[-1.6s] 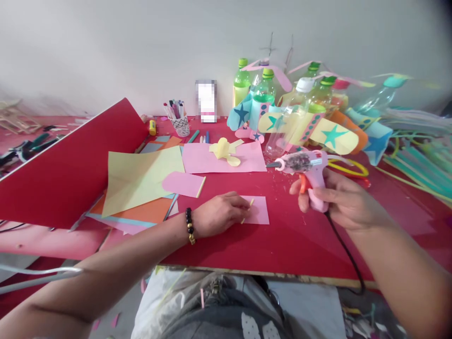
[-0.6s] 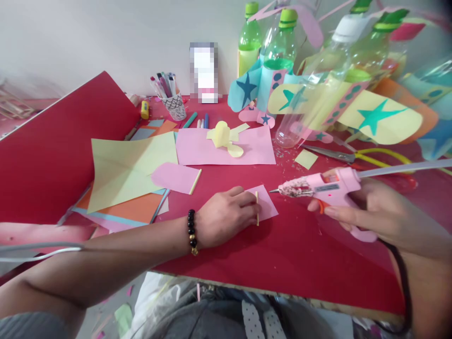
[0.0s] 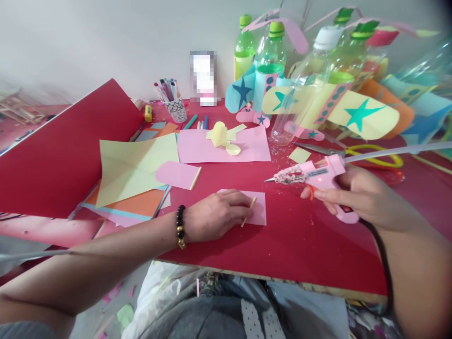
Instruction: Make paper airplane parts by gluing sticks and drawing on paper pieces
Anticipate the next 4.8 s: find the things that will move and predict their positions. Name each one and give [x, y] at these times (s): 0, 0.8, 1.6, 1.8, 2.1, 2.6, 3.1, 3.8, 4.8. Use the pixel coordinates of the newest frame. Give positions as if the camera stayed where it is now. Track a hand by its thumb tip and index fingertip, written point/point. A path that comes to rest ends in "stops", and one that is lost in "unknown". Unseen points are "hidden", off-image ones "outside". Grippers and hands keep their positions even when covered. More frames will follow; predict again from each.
pink hot glue gun: [318, 175] [311, 181] [311, 182] [311, 182] [312, 182] [313, 182] [315, 178] stops
rounded pink paper piece: [254, 207] [247, 198] [249, 197] stops
thin yellow stick: [249, 212] [254, 213] [254, 205] [255, 205] [257, 205] [260, 203] [259, 206] stops
left hand: [244, 217]/[250, 220] [257, 230]/[257, 217] [247, 212]/[256, 210] [246, 213]/[256, 212] [249, 216]/[258, 212] [252, 221]/[267, 213] [250, 216]/[258, 212] [246, 218]/[258, 216] [246, 218]/[262, 214]
right hand: [312, 190]/[317, 193] [307, 197]/[307, 191] [307, 199]/[306, 193] [307, 199]/[306, 192] [308, 198]/[306, 193] [308, 197]/[303, 193] [312, 194]/[308, 191] stops

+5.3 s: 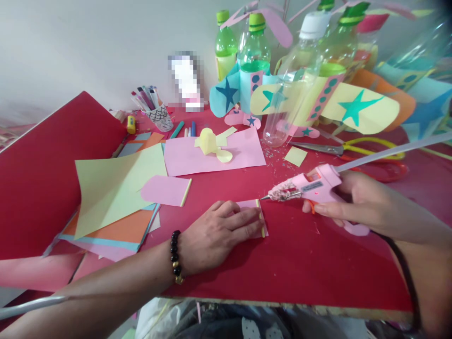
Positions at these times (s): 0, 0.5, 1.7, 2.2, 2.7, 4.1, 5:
left hand: [244, 236]/[266, 226] [245, 237]/[264, 226] [244, 239]/[261, 226] [243, 238]/[261, 222] [259, 230]/[257, 228] [253, 233]/[264, 223] [243, 228]/[256, 218]

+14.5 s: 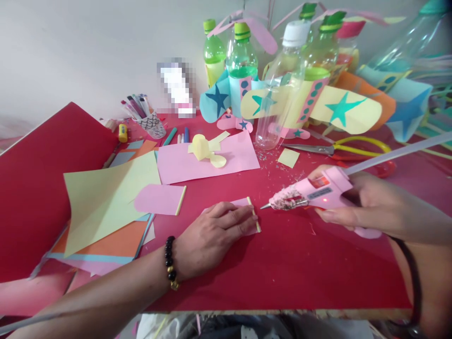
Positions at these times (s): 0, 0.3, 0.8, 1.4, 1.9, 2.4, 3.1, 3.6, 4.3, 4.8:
pink hot glue gun: [321, 190] [322, 190] [323, 189] [325, 189] [344, 171] [347, 164] [347, 163] [347, 162] [312, 179] [296, 183]
right hand: [320, 211]/[316, 194] [322, 210]/[320, 196] [321, 210]/[321, 197] [323, 210]/[328, 200] [338, 197]/[341, 200] [341, 188]/[351, 196] [341, 186]/[347, 191] [340, 186]/[346, 193] [309, 198]/[318, 199] [294, 200]/[301, 198]

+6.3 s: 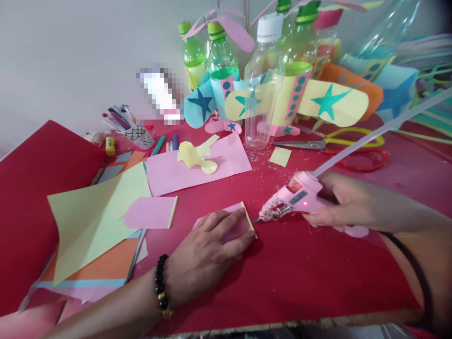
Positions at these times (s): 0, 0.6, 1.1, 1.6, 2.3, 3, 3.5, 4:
pink hot glue gun: [298, 196] [294, 199] [297, 207] [316, 169] [320, 155] [301, 174] [297, 178] hidden
rounded pink paper piece: [235, 229] [235, 229] [235, 229] [235, 229] [235, 229] [200, 252] [163, 256] [136, 270]
thin yellow stick: [250, 220] [250, 220] [250, 220] [250, 220] [250, 220] [246, 232] [226, 201] [224, 200]
left hand: [231, 247]/[254, 236] [230, 247]/[254, 236] [231, 247]/[253, 235] [238, 252]/[253, 235] [225, 231]/[225, 208] [216, 240]/[217, 221] [203, 224]/[201, 221] [189, 231]/[189, 225]
right hand: [305, 215]/[298, 201] [302, 220]/[292, 207] [307, 227]/[288, 210] [314, 190]/[318, 196] [314, 168]/[314, 170] [302, 189]/[301, 183] [304, 198]/[301, 187] unknown

